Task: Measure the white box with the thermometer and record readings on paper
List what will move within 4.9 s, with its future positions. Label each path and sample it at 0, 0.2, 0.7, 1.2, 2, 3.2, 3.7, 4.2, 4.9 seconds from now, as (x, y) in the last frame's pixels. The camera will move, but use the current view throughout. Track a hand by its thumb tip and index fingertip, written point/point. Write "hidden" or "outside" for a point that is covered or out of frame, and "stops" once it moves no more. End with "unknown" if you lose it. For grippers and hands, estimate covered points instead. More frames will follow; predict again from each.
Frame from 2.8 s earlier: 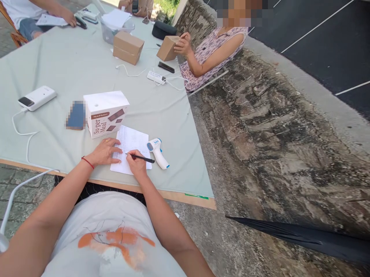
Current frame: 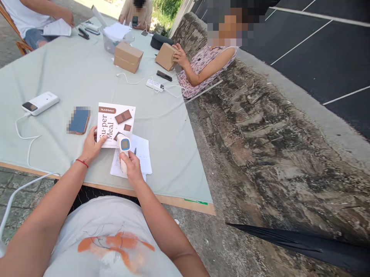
white Super Meal box: (116, 125) (116, 125) (110, 122) (105, 118) stops
white and blue infrared thermometer: (124, 149) (124, 149) (140, 152) (152, 147) (159, 158) stops
black pen: (135, 152) (135, 152) (135, 152) (135, 152) (137, 162) (141, 161) stops
left hand: (108, 136)/(101, 126) (111, 140)/(101, 126) (107, 138)/(94, 121) (104, 135)/(88, 118) (120, 163)/(119, 155) stops
right hand: (122, 153)/(119, 156) (121, 152)/(119, 156) (134, 157)/(132, 155) (147, 154)/(154, 148) (137, 157)/(133, 150) (129, 159)/(127, 159) stops

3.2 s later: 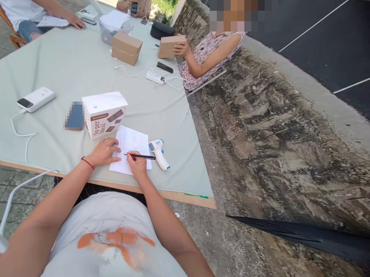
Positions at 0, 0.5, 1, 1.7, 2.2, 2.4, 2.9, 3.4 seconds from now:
left hand: (120, 160)/(119, 152) (121, 159)/(119, 153) (120, 160)/(119, 152) (120, 160)/(119, 152) (120, 160)/(119, 152) (120, 160)/(119, 152) (109, 141)/(104, 141) (104, 133)/(82, 116)
right hand: (128, 155)/(126, 155) (129, 155)/(127, 155) (129, 155)/(127, 155) (130, 155)/(128, 155) (131, 155)/(129, 155) (130, 155)/(129, 156) (142, 151)/(135, 143) (154, 156)/(162, 150)

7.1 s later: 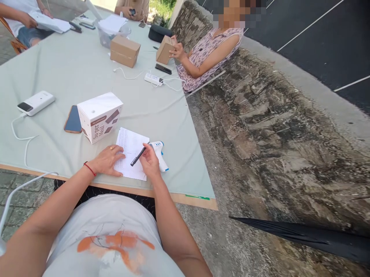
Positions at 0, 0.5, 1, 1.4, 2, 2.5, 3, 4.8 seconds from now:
black pen: (139, 155) (146, 159) (141, 161) (142, 161) (141, 160) (143, 161) (144, 162) (137, 161)
left hand: (121, 176)/(124, 158) (125, 172)/(122, 159) (122, 163)/(121, 161) (122, 164)/(121, 160) (122, 164)/(122, 160) (122, 164)/(122, 160) (122, 164)/(121, 161) (105, 139)/(86, 123)
right hand: (140, 154)/(141, 145) (131, 156)/(132, 155) (129, 160)/(129, 161) (129, 160)/(129, 161) (130, 160)/(129, 161) (131, 160)/(130, 161) (131, 160)/(131, 161) (141, 155)/(138, 152)

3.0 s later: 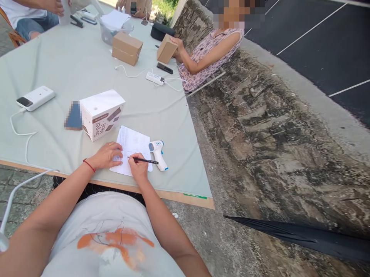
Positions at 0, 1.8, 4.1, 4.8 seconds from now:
white Super Meal box: (102, 115) (101, 114) (110, 121) (109, 120)
white and blue infrared thermometer: (158, 155) (158, 155) hidden (120, 143)
left hand: (121, 162)/(121, 159) (105, 137)/(87, 120) (102, 129)/(99, 120) (103, 129)/(99, 120)
right hand: (131, 158)/(131, 159) (140, 154)/(138, 151) unknown

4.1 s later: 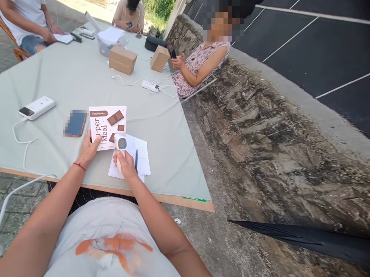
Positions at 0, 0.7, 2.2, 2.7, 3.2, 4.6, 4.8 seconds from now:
white Super Meal box: (108, 127) (107, 127) hidden (104, 122) (97, 120) (104, 123) (104, 123)
white and blue infrared thermometer: hidden (118, 148) (119, 149) (148, 151) (150, 152) (154, 159) (154, 159)
black pen: (136, 161) (136, 161) (136, 161) (136, 161) (136, 161) (144, 163) (144, 165)

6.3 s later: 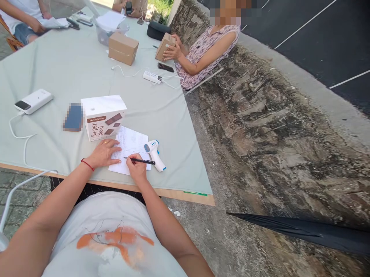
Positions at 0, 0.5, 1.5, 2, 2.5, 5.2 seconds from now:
white Super Meal box: (103, 117) (103, 117) (103, 117) (104, 116) (103, 116) (96, 113)
white and blue infrared thermometer: (155, 154) (155, 154) (155, 154) (155, 154) (153, 150) (140, 149)
black pen: (140, 160) (140, 160) (141, 160) (137, 159) (131, 161) (131, 161)
left hand: (120, 162)/(121, 151) (120, 162)/(120, 151) (120, 162)/(120, 151) (110, 145)/(110, 143) (104, 135)/(86, 116) (96, 131)/(81, 121)
right hand: (128, 158)/(128, 160) (129, 158)/(129, 160) (130, 158)/(130, 160) (138, 155)/(133, 148) (149, 158)/(157, 151) (136, 155)/(132, 152)

